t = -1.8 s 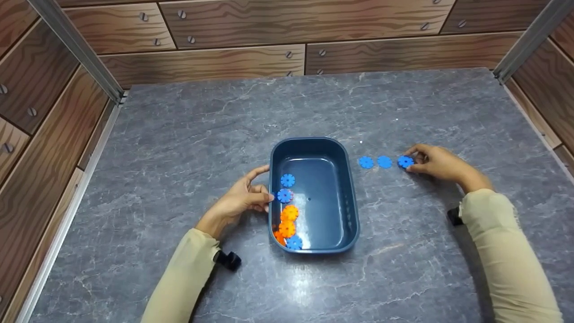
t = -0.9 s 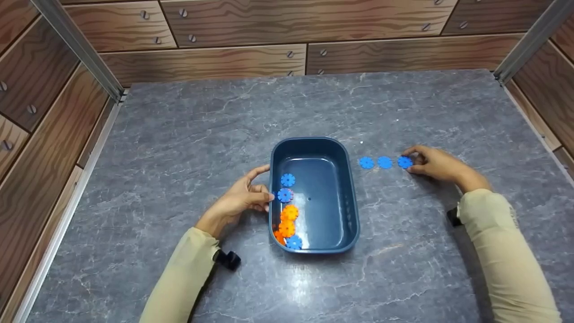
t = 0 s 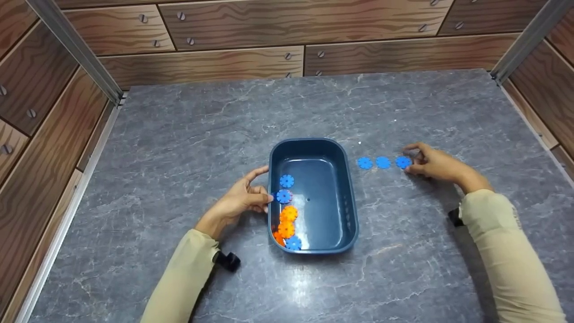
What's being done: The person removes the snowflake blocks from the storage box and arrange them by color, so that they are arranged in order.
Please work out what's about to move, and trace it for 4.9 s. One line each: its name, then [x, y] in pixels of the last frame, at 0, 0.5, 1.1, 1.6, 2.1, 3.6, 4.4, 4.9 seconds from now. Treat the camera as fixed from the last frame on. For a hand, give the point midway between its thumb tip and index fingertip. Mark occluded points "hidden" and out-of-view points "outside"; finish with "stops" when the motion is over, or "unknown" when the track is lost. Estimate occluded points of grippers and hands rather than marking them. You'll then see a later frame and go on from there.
right hand: [409, 163] [409, 150] [392, 149] [372, 152] [352, 160] [303, 179] [296, 189] [294, 197]

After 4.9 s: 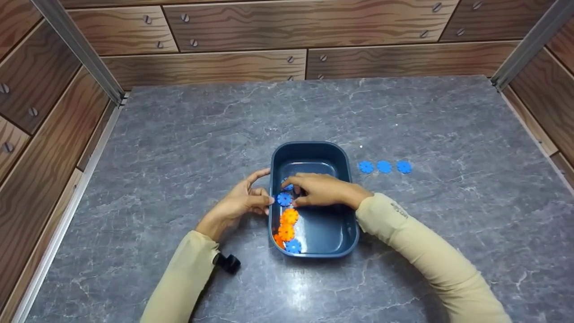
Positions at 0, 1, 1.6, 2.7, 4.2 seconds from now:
blue snowflake block: [284, 199] [284, 199] [285, 200] [287, 200] [308, 172]
right hand: [295, 200] [294, 201] [294, 203] [295, 204] [316, 178]

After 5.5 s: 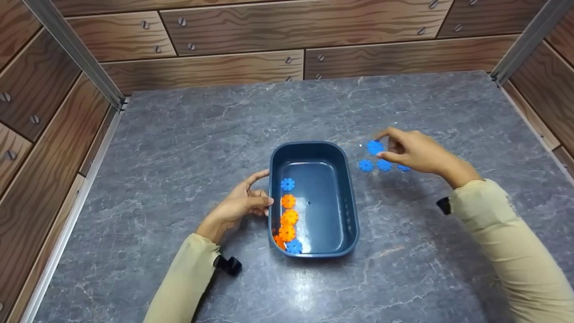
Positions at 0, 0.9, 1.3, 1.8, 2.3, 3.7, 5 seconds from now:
blue snowflake block: [375, 147] [416, 154] [425, 158] [427, 163] [424, 165] stops
right hand: [380, 154] [419, 160] [428, 164] [432, 167] [429, 169] [428, 165] [397, 158]

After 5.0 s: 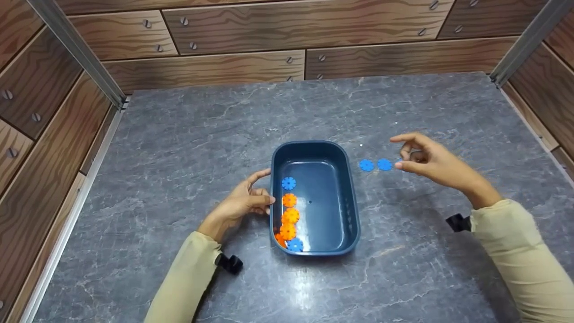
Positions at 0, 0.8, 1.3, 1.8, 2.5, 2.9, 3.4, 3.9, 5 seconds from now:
orange snowflake block: [288, 231] [288, 231] [288, 231] [288, 231] [288, 231] [288, 231] [289, 232] [288, 232] [304, 214]
right hand: [398, 158] [342, 179] [319, 192] [305, 207] [297, 221] [297, 227] [297, 231] [298, 233] [311, 216]

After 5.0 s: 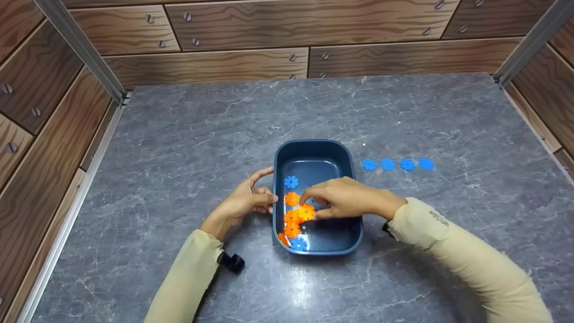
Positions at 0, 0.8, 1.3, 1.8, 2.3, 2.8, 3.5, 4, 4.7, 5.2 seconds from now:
orange snowflake block: [307, 213] [342, 190] [364, 187] [376, 190] stops
right hand: [314, 215] [348, 196] [369, 192] [380, 196] [383, 198] [383, 200] [382, 200] [380, 193] [360, 193] [339, 199]

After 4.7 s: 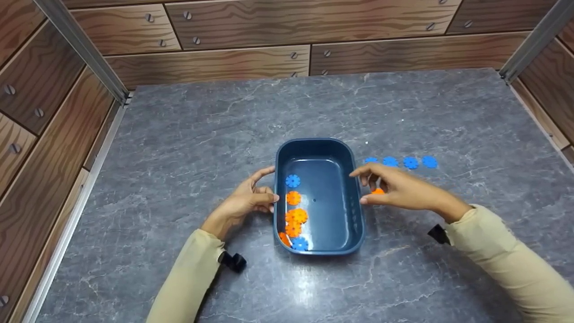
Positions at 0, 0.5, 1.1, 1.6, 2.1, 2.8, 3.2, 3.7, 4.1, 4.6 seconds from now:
orange snowflake block: [300, 215] [300, 215] [300, 215] [300, 215] [300, 215] [300, 216] [301, 213] [303, 210] [315, 203] [351, 183]
right hand: [362, 192] [341, 198] [319, 208] [309, 210] [308, 218] [308, 219] [308, 217] [311, 213] [323, 206] [357, 189]

